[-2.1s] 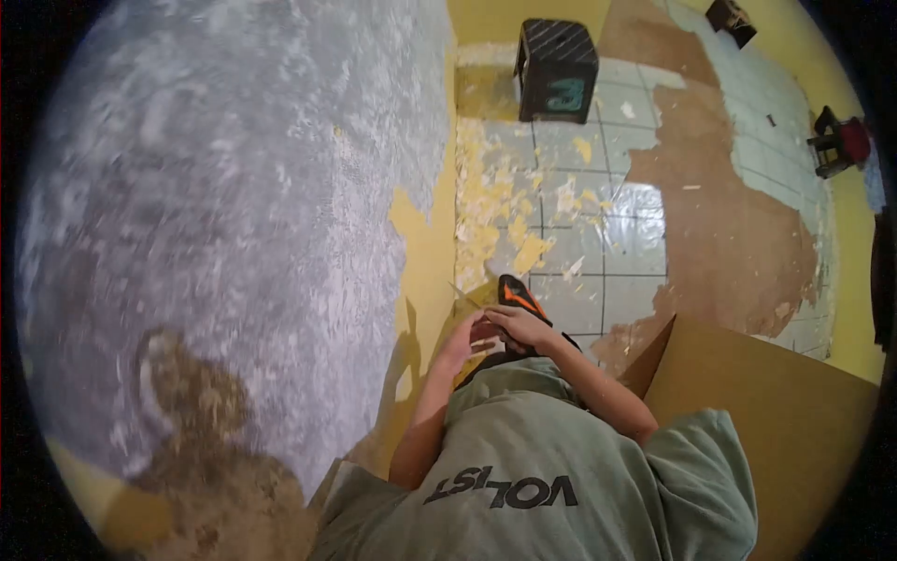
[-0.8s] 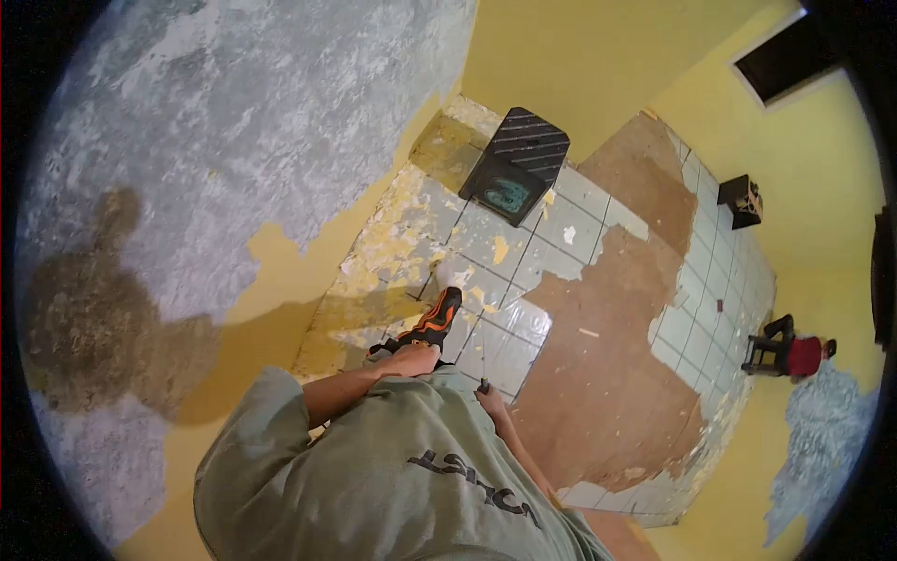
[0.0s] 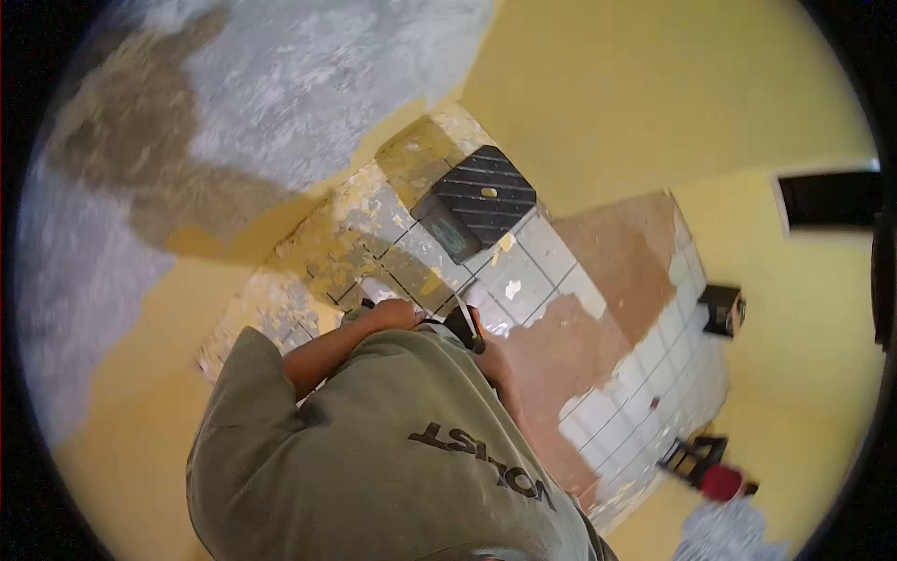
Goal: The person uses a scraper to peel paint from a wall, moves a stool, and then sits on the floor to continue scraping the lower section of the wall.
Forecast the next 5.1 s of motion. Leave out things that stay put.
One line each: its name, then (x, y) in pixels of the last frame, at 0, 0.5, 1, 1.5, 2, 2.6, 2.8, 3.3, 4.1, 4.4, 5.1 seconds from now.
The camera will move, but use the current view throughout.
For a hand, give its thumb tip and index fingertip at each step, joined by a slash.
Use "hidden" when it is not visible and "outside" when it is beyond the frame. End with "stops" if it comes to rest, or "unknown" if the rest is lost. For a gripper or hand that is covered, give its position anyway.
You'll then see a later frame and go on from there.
black plastic stool: (478, 202) (478, 202) (478, 202) (482, 193) (476, 201) (371, 281) (324, 305) (273, 338) (232, 323) hidden hidden
paint scraper with black and yellow handle: (471, 325) (524, 303) (531, 230) (534, 168) (498, 145) (372, 236) (324, 259) (263, 309) (202, 294) (195, 301) (194, 278)
left hand: (422, 316)/(406, 319) (493, 298)/(474, 307) (512, 213)/(494, 225) (475, 199)/(458, 208) (460, 206)/(450, 223) (325, 315)/(321, 330) (283, 333)/(277, 349) (254, 358)/(242, 375) (211, 309)/(213, 307) (203, 307)/(210, 305) (192, 282)/(202, 276)
right hand: (467, 351)/(475, 348) (527, 322)/(529, 319) (561, 258)/(568, 261) (539, 180)/(544, 181) (492, 150)/(491, 155) (371, 250)/(372, 247) (322, 274)/(328, 272) (257, 319)/(264, 311) (207, 297)/(203, 289) (198, 304)/(195, 296) (198, 294)/(201, 275)

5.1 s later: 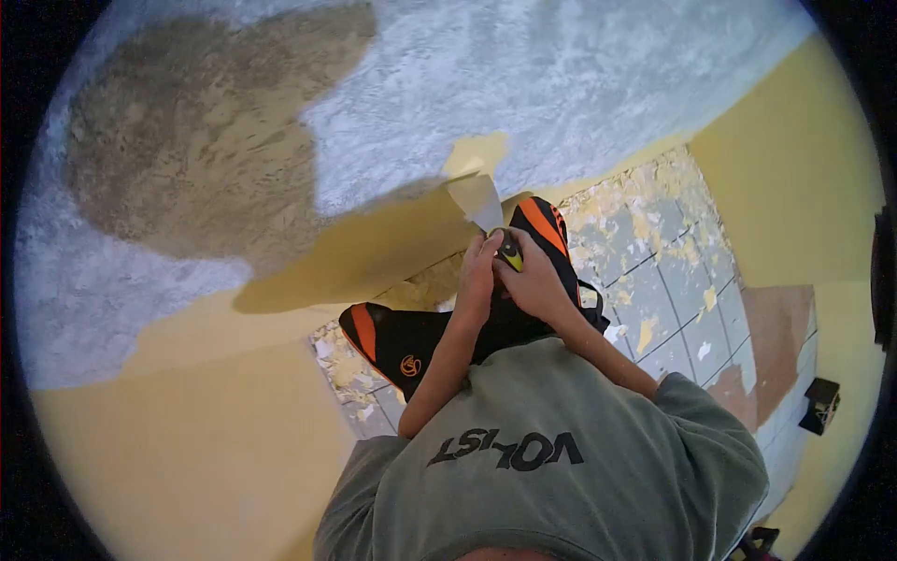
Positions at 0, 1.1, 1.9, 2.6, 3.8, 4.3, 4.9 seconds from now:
paint scraper with black and yellow handle: (492, 229) (565, 244) (553, 238) (505, 133) (493, 151) (526, 130) (520, 165)
left hand: (494, 234)/(502, 231) (563, 258)/(558, 235) (548, 257)/(541, 241) (517, 255)/(506, 240) (493, 253)/(486, 247) (490, 241)/(482, 233) (508, 251)/(502, 241)
right hand: (496, 260)/(508, 229) (581, 238)/(585, 233) (568, 191)/(582, 217) (517, 101)/(532, 120) (519, 150)/(527, 162) (586, 147)/(593, 163) (536, 156)/(552, 174)

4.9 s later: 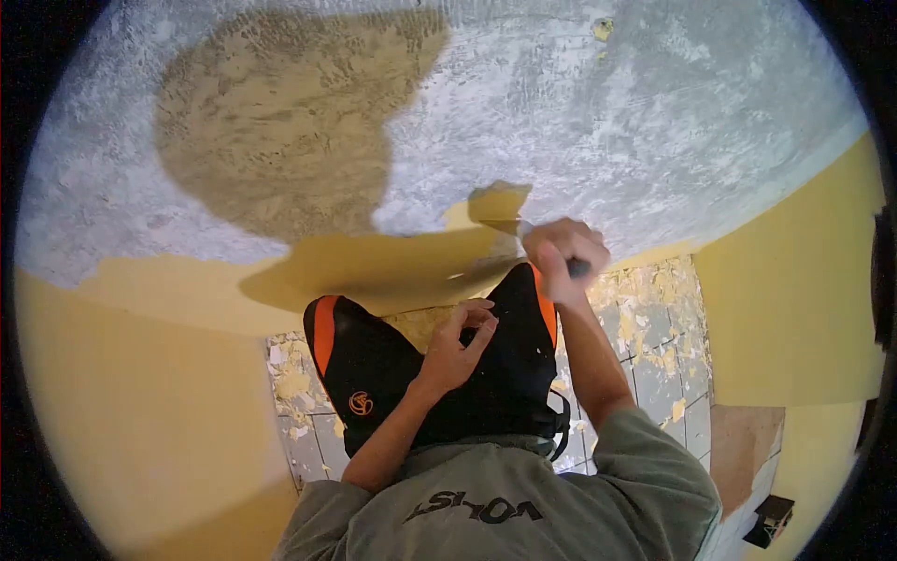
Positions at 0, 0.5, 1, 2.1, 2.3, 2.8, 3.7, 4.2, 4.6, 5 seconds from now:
paint scraper with black and yellow handle: (526, 236) (484, 327) (417, 286) (392, 274) (376, 275) (345, 283) (384, 272) (466, 292) (466, 282) (503, 293)
left hand: (486, 322)/(483, 310) (476, 297)/(501, 299) (387, 265)/(414, 260) (366, 260)/(384, 266) (351, 258)/(371, 265) (328, 269)/(348, 272) (351, 254)/(380, 265) (454, 271)/(462, 274) (470, 285)/(468, 266) (492, 277)/(509, 278)
right hand: (546, 230)/(557, 254) (479, 369)/(486, 367) (443, 316)/(442, 301) (422, 305)/(426, 291) (400, 291)/(401, 277) (374, 301)/(377, 287) (407, 303)/(411, 288) (478, 323)/(466, 303) (471, 324)/(478, 283) (502, 378)/(511, 324)

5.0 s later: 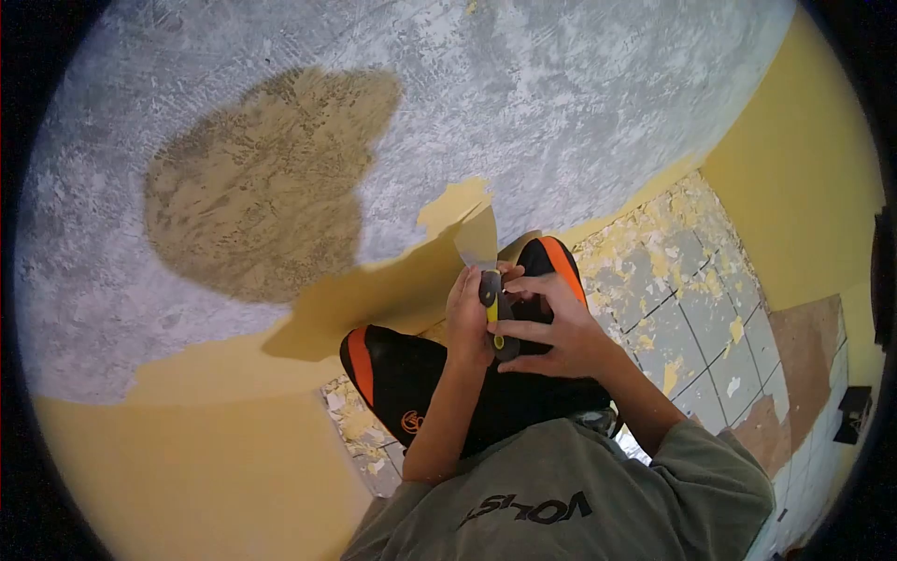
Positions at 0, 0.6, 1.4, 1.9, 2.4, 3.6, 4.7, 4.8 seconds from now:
paint scraper with black and yellow handle: (489, 282) (593, 145) (486, 186) (483, 183) (470, 194) (504, 198) (482, 197) (461, 196)
left hand: (477, 269)/(495, 263) (440, 293)/(447, 291) (448, 299)/(448, 298) (459, 300)/(455, 298) (462, 301)/(458, 299) (460, 307)/(454, 302) (467, 306)/(459, 300) (468, 306)/(462, 301)
right hand: (512, 367)/(499, 312) (680, 67)/(677, 102) (483, 176)/(500, 197) (497, 154)/(509, 179) (504, 188)/(514, 205) (515, 195)/(538, 195) (510, 182)/(527, 213) (482, 167)/(488, 189)

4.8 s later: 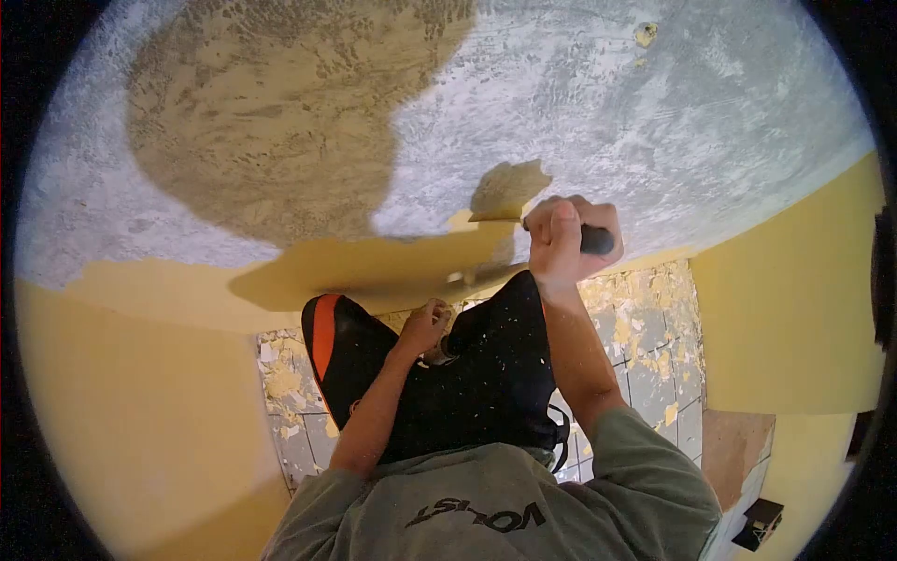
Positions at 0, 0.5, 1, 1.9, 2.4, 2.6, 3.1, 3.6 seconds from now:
paint scraper with black and yellow handle: (530, 224) (509, 230) (568, 223) (614, 219) (617, 222) (610, 226) (591, 224) (593, 223)
left hand: (449, 314)/(443, 306) (450, 318)/(443, 307) (445, 310)/(439, 302) (465, 203)/(494, 195) unknown
right hand: (565, 207)/(559, 230) (546, 210)/(548, 231) (614, 212)/(604, 231) (682, 220)/(666, 239) (684, 224)/(670, 245) (671, 227)/(660, 251) (630, 221)/(629, 242) (657, 238)/(642, 255)

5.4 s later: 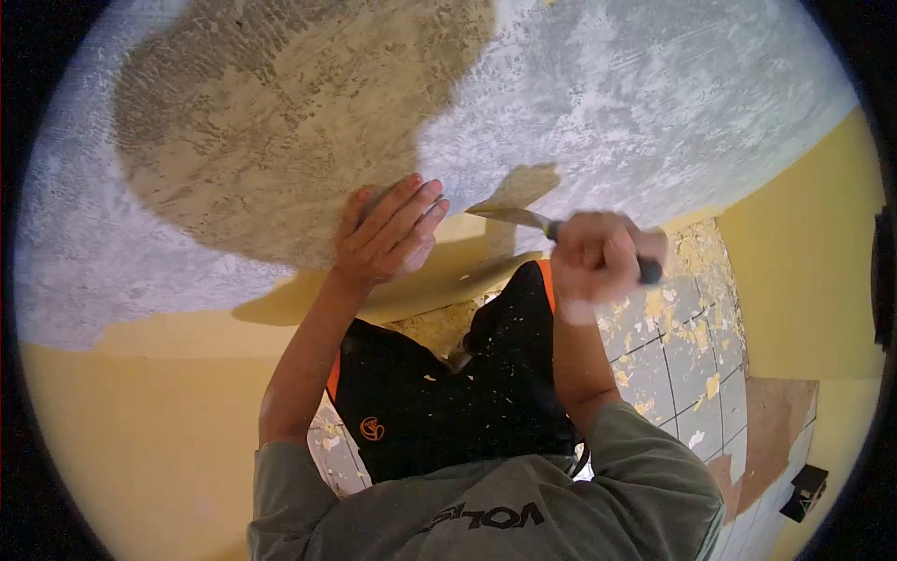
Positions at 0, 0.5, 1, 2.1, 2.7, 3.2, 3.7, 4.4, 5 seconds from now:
paint scraper with black and yellow handle: (552, 230) (593, 233) (527, 236) (513, 351) (397, 314) (368, 309) (359, 305) (347, 309) (328, 318)
left hand: (417, 219)/(441, 206) (419, 215)/(439, 202) (417, 216)/(435, 209) (474, 325)/(444, 283) (351, 295)/(375, 293) (333, 290)/(358, 286) (330, 285)/(352, 278) (314, 290)/(339, 286) (296, 298)/(321, 293)
right hand: (623, 232)/(610, 256) (649, 242)/(656, 258) (571, 210)/(578, 236) (558, 354)/(552, 343) (430, 345)/(425, 310) (402, 334)/(378, 298) (398, 333)/(374, 297) (386, 340)/(361, 306) (358, 347)/(340, 316)

